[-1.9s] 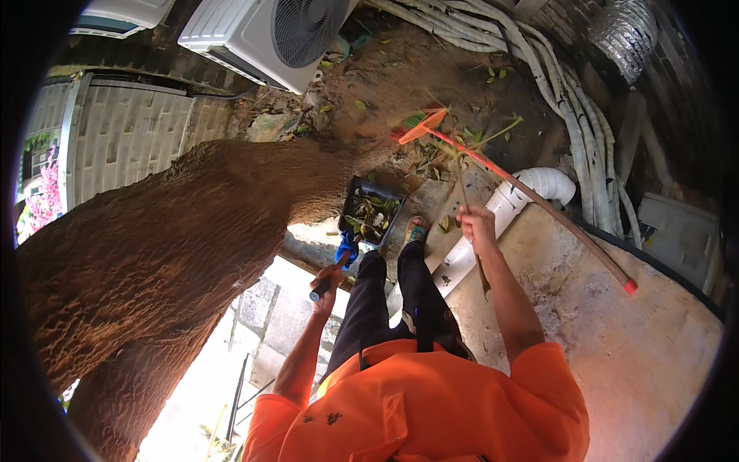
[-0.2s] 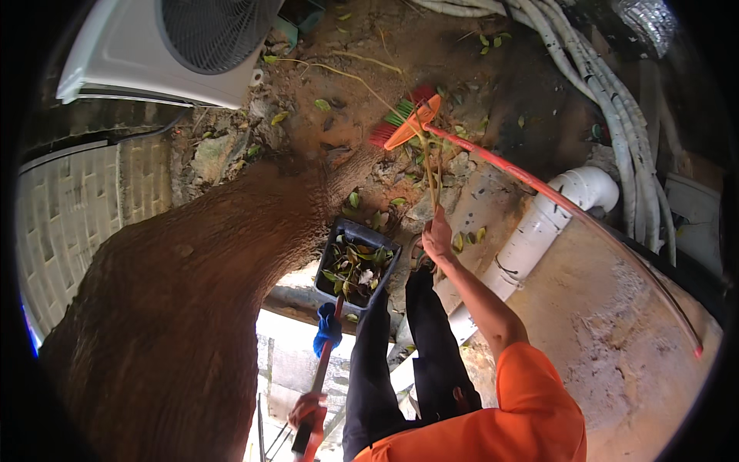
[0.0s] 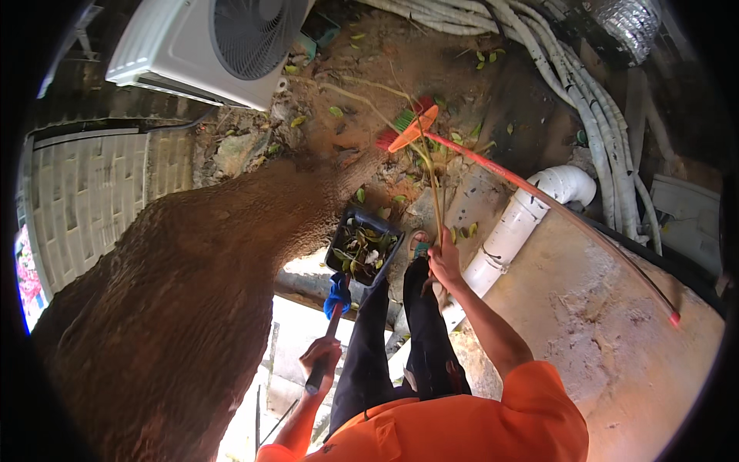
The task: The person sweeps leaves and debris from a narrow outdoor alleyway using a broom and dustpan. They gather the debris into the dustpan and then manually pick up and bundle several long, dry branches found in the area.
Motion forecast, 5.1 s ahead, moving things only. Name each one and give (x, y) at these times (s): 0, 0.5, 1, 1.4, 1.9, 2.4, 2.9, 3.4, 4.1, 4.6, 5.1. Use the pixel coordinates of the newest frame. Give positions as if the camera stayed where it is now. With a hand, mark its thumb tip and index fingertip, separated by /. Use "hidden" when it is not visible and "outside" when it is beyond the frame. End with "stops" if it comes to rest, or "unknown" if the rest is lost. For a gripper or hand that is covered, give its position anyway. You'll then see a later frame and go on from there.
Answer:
black long-handled dustpan: (363, 249) (388, 215) (392, 219) (395, 226) (394, 234) (391, 252) (395, 260) stops
bunch of long dry branches: (432, 173) (467, 201) (456, 218) (536, 181) hidden hidden hidden (708, 227) (607, 366) (630, 404) outside
left hand: (339, 347)/(336, 349) (378, 279)/(376, 282) (385, 287)/(373, 274) (376, 285)/(362, 259) (353, 278)/(340, 250) (356, 292)/(338, 256) (455, 444)/(457, 327) (507, 394)/(480, 391) (407, 373)/(379, 346) (442, 415)/(426, 402) (333, 428)/(337, 423)
right hand: (433, 242)/(438, 224) (491, 337)/(494, 292) (495, 350)/(485, 327) (543, 339)/(530, 313) (605, 318)/(624, 254) (601, 325)/(622, 268) (533, 428)/(537, 415) (444, 398)/(432, 386) unknown

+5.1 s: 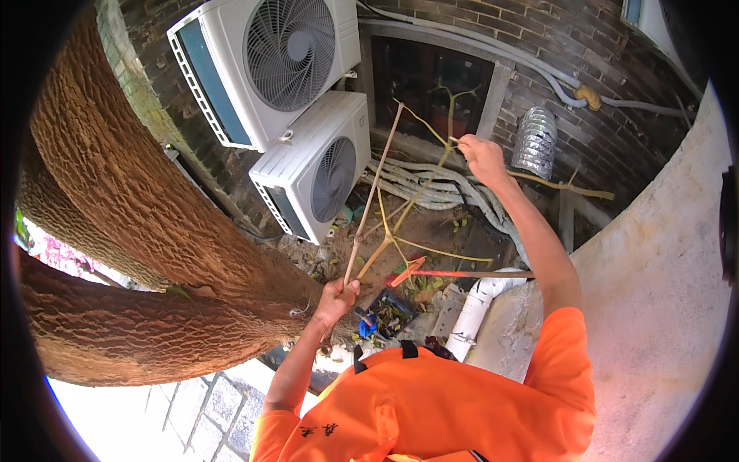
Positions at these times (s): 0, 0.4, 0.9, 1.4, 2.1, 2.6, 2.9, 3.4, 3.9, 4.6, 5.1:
bunch of long dry branches: (388, 237) (375, 256) (360, 236) (370, 225) (363, 264) (337, 254) (338, 227) (333, 204) (338, 196) (367, 188) (322, 189)
left hand: (357, 282)/(356, 293) (337, 295)/(336, 304) (340, 285)/(342, 299) (340, 272)/(343, 286) (324, 302)/(326, 314) (305, 293)/(307, 311) (305, 263)/(309, 281) (309, 240)/(315, 255) (325, 237)/(339, 253) (377, 230)/(370, 211) (343, 212)/(346, 229)
right hand: (463, 147)/(461, 146) (439, 210)/(439, 210) (412, 187)/(417, 194) (426, 163)/(419, 173) (420, 202)/(422, 202) (400, 210)/(390, 201) (390, 199)/(401, 202) (371, 209)/(375, 222) (368, 196)/(366, 211) (383, 165)/(379, 180) (388, 198)/(382, 199)

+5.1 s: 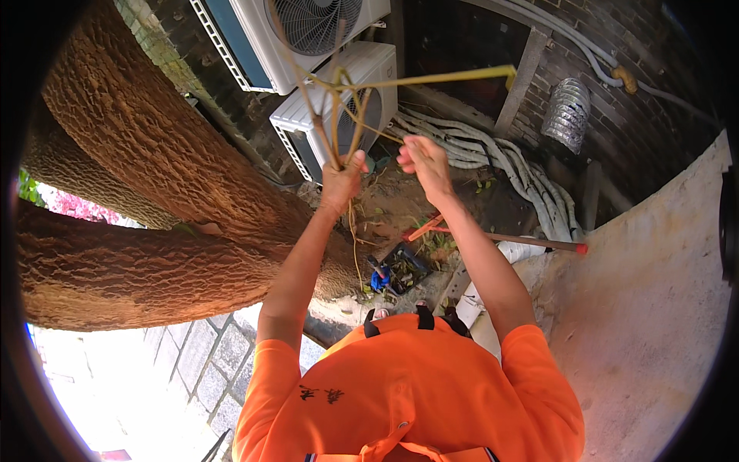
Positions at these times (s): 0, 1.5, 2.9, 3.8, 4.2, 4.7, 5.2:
orange broom with red and brown handle: (491, 236) (491, 236) (491, 236) (491, 236) (491, 236) (483, 228) (468, 241)
bunch of long dry branches: (341, 127) (358, 141) (361, 131) (409, 224) (370, 217) (368, 237) (377, 230)
left hand: (361, 151)/(364, 170) (378, 167)/(382, 182) (362, 161)/(353, 180) (400, 254)/(397, 263) (370, 248)/(365, 255) (368, 268)/(366, 270) (378, 266)/(378, 261)
right hand: (410, 141)/(404, 142) (368, 227)/(377, 213) (387, 233)/(392, 233) (448, 284)/(449, 286) (506, 254)/(506, 252) (529, 240)/(533, 233) (514, 271)/(515, 274)

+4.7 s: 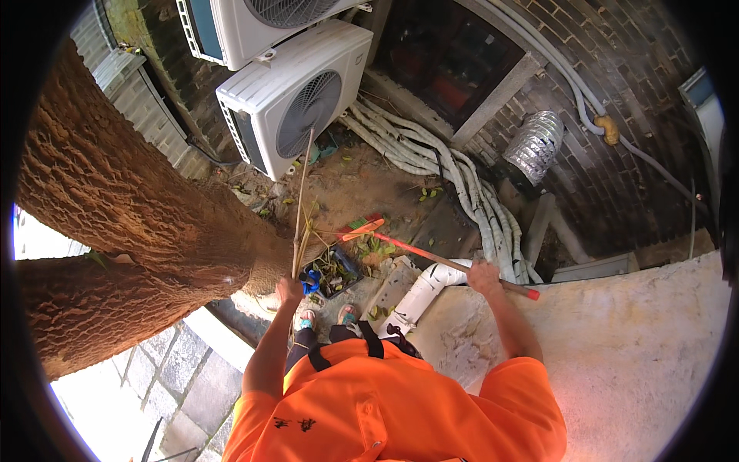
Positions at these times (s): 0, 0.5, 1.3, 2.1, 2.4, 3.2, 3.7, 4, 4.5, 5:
orange broom with red and brown handle: (425, 254) (407, 265) (420, 265) (408, 267) (380, 286) (366, 302) (379, 306) (394, 287) (409, 280) (417, 313)
black long-handled dustpan: (331, 273) (328, 270) (335, 273) (323, 241) (316, 235) (306, 245) (312, 238) (313, 241) stops
bunch of long dry branches: (299, 245) (310, 238) (340, 233) (305, 187) (296, 185) (286, 174) (284, 172) (282, 171) (282, 177) (281, 189)
left hand: (297, 280)/(295, 279) (308, 279)/(308, 272) (327, 264)/(325, 262) (307, 231)/(304, 230) (298, 224)/(295, 225) (286, 217)/(284, 215) (286, 214)/(285, 211) (284, 215)/(282, 213) (283, 222)/(282, 219) (283, 230)/(280, 224)
right hand: (471, 272)/(477, 265) (451, 301)/(452, 304) (434, 311)/(439, 316) (436, 294)/(427, 299) (421, 307)/(408, 315) (404, 339)/(394, 344) (413, 311)/(401, 320) (428, 301)/(417, 307) (443, 297)/(444, 304) (465, 319)/(474, 323)

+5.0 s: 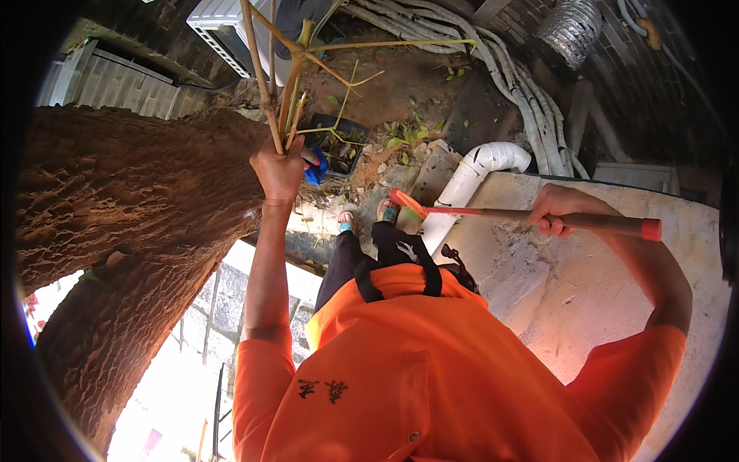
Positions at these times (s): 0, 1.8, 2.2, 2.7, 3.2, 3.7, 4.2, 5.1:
orange broom with red and brown handle: (476, 211) (470, 137) (482, 120) (485, 133) (492, 109) (487, 107) (466, 108) (441, 124)
black long-handled dustpan: (336, 147) (360, 149) (381, 148) (401, 126) (402, 92) (403, 78) (401, 76) (397, 80)
bunch of long dry branches: (286, 90) (292, 95) (312, 95) (362, 61) (408, 60) (418, 59) (408, 40) (403, 42)
left hand: (301, 137)/(296, 131) (304, 137)/(301, 134) (317, 139)/(316, 134) (345, 94)/(347, 92) (376, 77)/(377, 75) (384, 68)/(385, 65) (395, 61)/(390, 63) (387, 64)/(380, 66)
right hand: (532, 220)/(543, 226) (507, 151)/(516, 157) (495, 124)/(505, 129) (505, 135)/(512, 141) (524, 141)/(530, 148) (508, 161)/(505, 167) (484, 172)/(482, 177) (468, 194)/(463, 188)

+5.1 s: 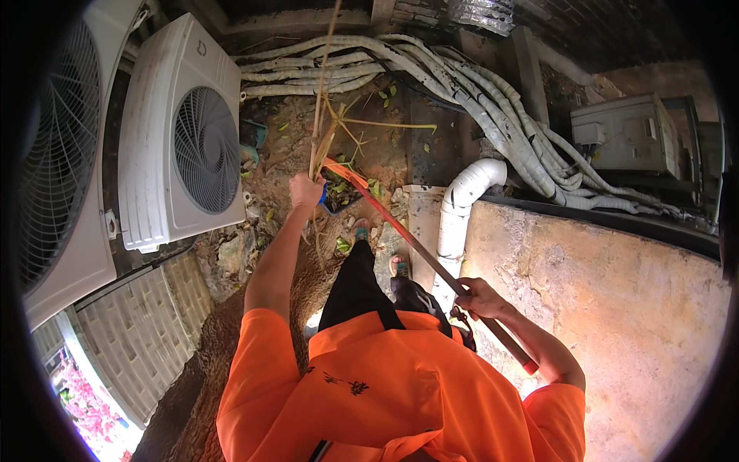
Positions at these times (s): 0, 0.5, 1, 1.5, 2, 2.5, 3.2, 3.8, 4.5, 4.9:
orange broom with red and brown handle: (406, 234) (425, 232) (415, 204) (382, 230) (415, 224) (398, 229) (412, 211) (386, 220) (400, 219) (407, 216)
black long-handled dustpan: (341, 188) (337, 179) (336, 177) (334, 174) (335, 174) (331, 172) (326, 173) stops
bunch of long dry branches: (322, 141) (340, 142) (320, 134) (305, 129) (311, 131) (323, 124) (315, 128) (294, 128) (272, 143) (272, 143)
left hand: (322, 178)/(317, 182) (319, 173)/(314, 171) (319, 169)/(313, 171) (310, 165)/(302, 174) (295, 169)/(288, 169) (302, 163)/(294, 162) (296, 171)/(291, 172) (295, 167)/(287, 169) (281, 176)/(276, 181) (285, 179)/(278, 180)
right hand: (459, 301)/(453, 289) (458, 284)/(457, 283) (451, 269)/(452, 263) (424, 285)/(428, 286) (469, 304)/(462, 294) (446, 296)/(440, 290) (473, 288)/(463, 279) (442, 291)/(434, 284) (459, 288)/(447, 278) (466, 295)/(457, 286)

